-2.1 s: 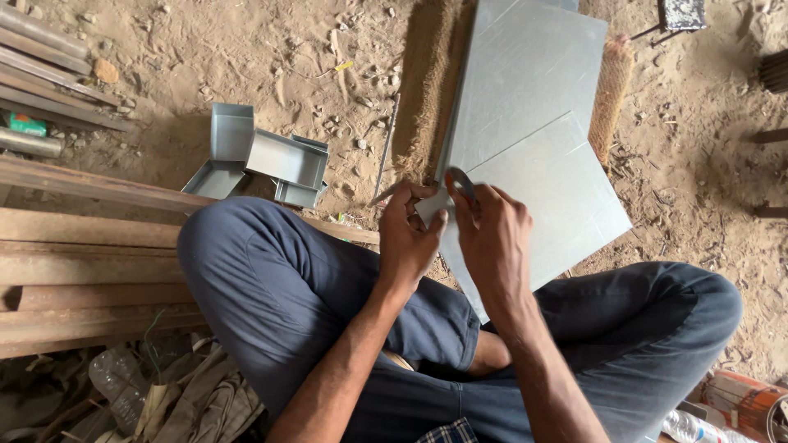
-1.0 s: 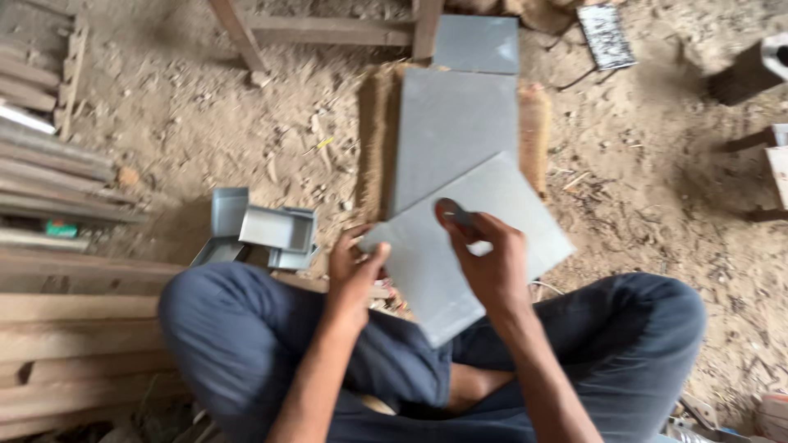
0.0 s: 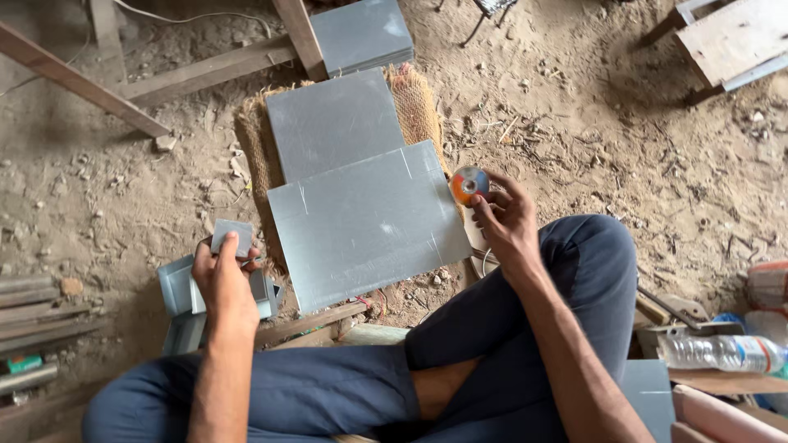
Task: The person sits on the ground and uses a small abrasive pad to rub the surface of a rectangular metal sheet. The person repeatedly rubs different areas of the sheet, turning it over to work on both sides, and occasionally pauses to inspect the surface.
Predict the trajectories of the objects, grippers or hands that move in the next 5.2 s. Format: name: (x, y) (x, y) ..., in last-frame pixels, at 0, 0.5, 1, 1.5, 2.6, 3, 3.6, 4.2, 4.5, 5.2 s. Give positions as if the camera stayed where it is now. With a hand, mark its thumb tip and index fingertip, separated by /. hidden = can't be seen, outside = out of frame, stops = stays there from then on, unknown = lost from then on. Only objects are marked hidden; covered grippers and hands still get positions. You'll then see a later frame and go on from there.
small square metal piece: (233, 237) (242, 235) (243, 234) (243, 234) (242, 227) (240, 231) (251, 226) (251, 230) (251, 230) (220, 257)
small orange and blue abrasive disc: (469, 186) (470, 187) (468, 174) (453, 181) (439, 191) (438, 191) (446, 189) (445, 188) (447, 188) (476, 186)
left hand: (231, 236)/(235, 238) (225, 229)/(241, 232) (226, 228)/(241, 231) (227, 227)/(241, 231) (229, 220)/(243, 220) (225, 224)/(234, 230) (237, 220)/(245, 224) (235, 223)/(248, 228) (236, 222)/(249, 226) (194, 227)/(211, 245)
right hand: (476, 199)/(483, 173) (481, 192)/(492, 170) (480, 188)/(504, 158) (467, 189)/(472, 166) (452, 182)/(456, 167) (445, 182)/(446, 168) (475, 172)/(461, 164) (491, 167)/(466, 159) (494, 166)/(467, 160) (489, 183)/(492, 161)

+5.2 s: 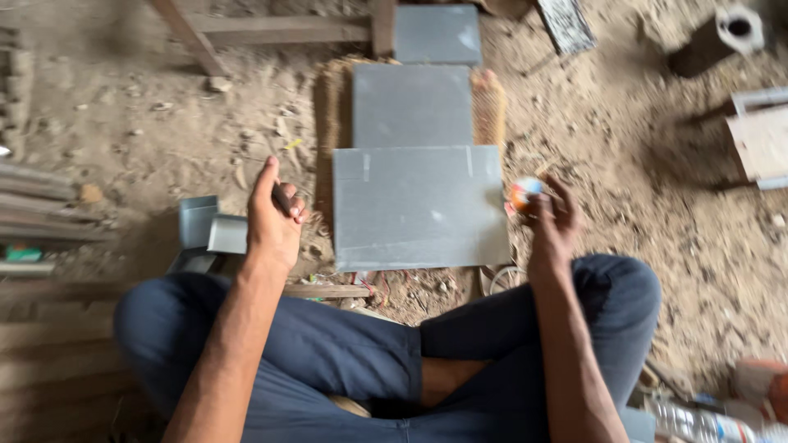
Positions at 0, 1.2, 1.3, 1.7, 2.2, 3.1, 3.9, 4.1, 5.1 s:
small square metal piece: (282, 197) hidden hidden hidden hidden hidden hidden hidden (306, 259)
small orange and blue abrasive disc: (527, 194) (413, 390) (419, 401) outside (372, 160) (370, 185) (381, 163) (412, 241) hidden
left hand: (268, 161)/(275, 183) (245, 404)/(251, 394) (256, 399)/(260, 389) (288, 384)/(290, 376) (293, 392)/(291, 387) (297, 405)/(295, 413) (262, 398)/(263, 405) (191, 314)/(206, 319) (302, 260)/(306, 247)
right hand: (541, 194)/(548, 175) (420, 388)/(384, 371) (427, 387)/(387, 374) outside (379, 163)/(358, 149) (376, 176)/(363, 177) (392, 156)/(369, 161) (417, 206)/(392, 228) (405, 246)/(400, 228)

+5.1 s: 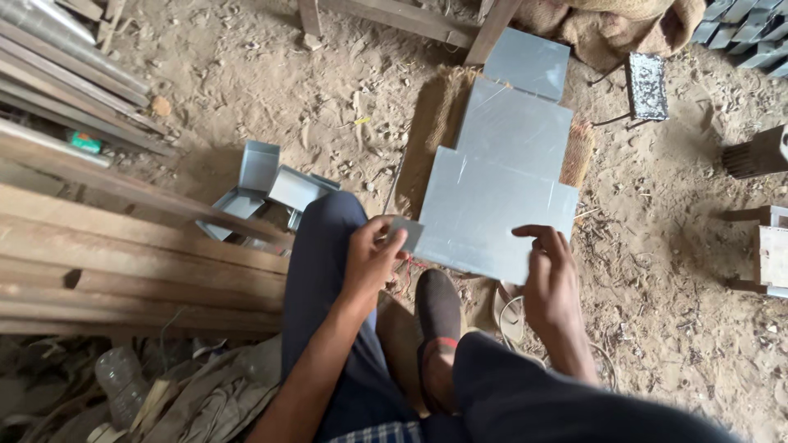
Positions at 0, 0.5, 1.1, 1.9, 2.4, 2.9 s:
small square metal piece: (405, 234) (411, 227) (430, 234) stops
left hand: (404, 235)/(406, 223) (407, 227)/(403, 221) (412, 229)/(415, 227) (394, 213)/(408, 224) stops
right hand: (529, 254)/(519, 234) (478, 273)/(495, 203) (426, 261)/(437, 219) (420, 261)/(436, 221) (419, 261)/(442, 224) (416, 268)/(449, 226)

